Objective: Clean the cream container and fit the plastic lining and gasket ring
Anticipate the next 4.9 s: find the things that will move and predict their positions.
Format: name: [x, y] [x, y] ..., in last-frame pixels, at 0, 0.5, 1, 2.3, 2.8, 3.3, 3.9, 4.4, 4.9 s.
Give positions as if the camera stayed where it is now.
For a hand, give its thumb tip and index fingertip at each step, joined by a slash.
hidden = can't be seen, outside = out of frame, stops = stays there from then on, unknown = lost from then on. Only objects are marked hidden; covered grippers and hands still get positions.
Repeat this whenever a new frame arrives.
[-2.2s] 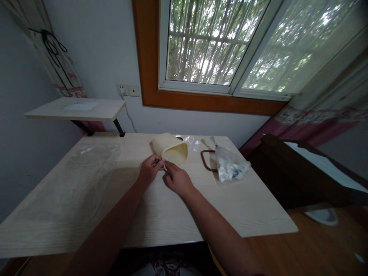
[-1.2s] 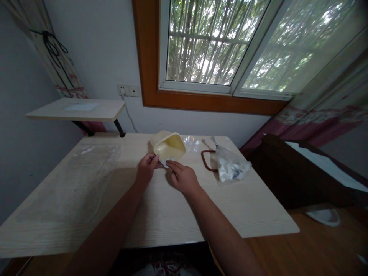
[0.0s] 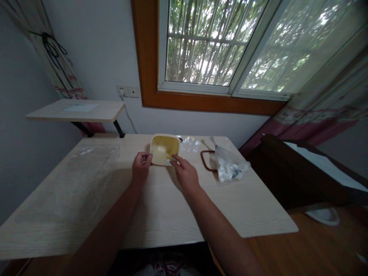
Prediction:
cream plastic container: [164, 150] [168, 150] [171, 150] stops
small white wipe: [170, 160] [167, 162] [172, 160] [169, 161] [163, 163] [169, 161] [172, 160] [166, 163] [164, 164]
left hand: [152, 155]/[149, 156] [157, 157]/[154, 159] [160, 158]/[157, 161] [161, 159]/[160, 163] stops
right hand: [175, 166]/[170, 161] [171, 171]/[167, 161] [171, 171]/[170, 160] [174, 173]/[170, 160] [170, 176]/[165, 162] [175, 172]/[170, 161] [177, 171]/[173, 160] [173, 174]/[168, 161] [171, 174]/[166, 161]

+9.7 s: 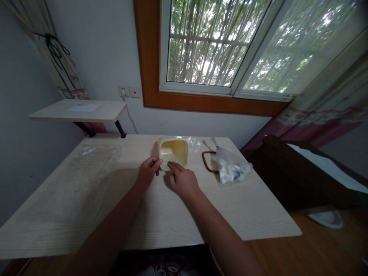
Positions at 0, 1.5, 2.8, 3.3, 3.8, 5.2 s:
small white wipe: [167, 166] [164, 158] hidden [166, 163] [169, 170] [168, 163]
right hand: [172, 175]/[168, 164] [164, 161]/[168, 160] unknown

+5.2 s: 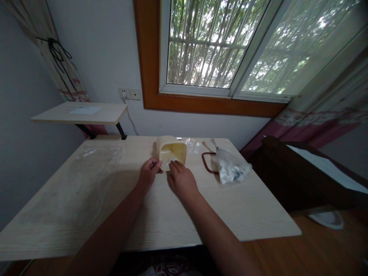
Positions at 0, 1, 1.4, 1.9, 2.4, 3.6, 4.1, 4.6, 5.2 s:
left hand: [162, 162]/[159, 165] [164, 163]/[160, 166] [164, 162]/[160, 166] [163, 162]/[160, 166] [164, 163]/[161, 166] [163, 162]/[163, 164] [161, 162]/[163, 164] [147, 157]/[147, 160] [154, 158]/[153, 162]

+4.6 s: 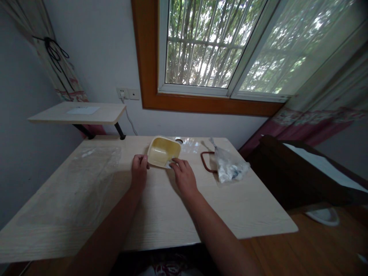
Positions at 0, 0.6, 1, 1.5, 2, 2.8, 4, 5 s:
left hand: [146, 156]/[146, 160] [153, 158]/[152, 161] [158, 161]/[157, 165] stops
right hand: [174, 170]/[169, 165] [174, 171]/[170, 163] [167, 177]/[164, 164] [172, 174]/[170, 162] [167, 177]/[163, 164] [169, 177]/[164, 164] [172, 175]/[169, 162] [165, 174]/[164, 164]

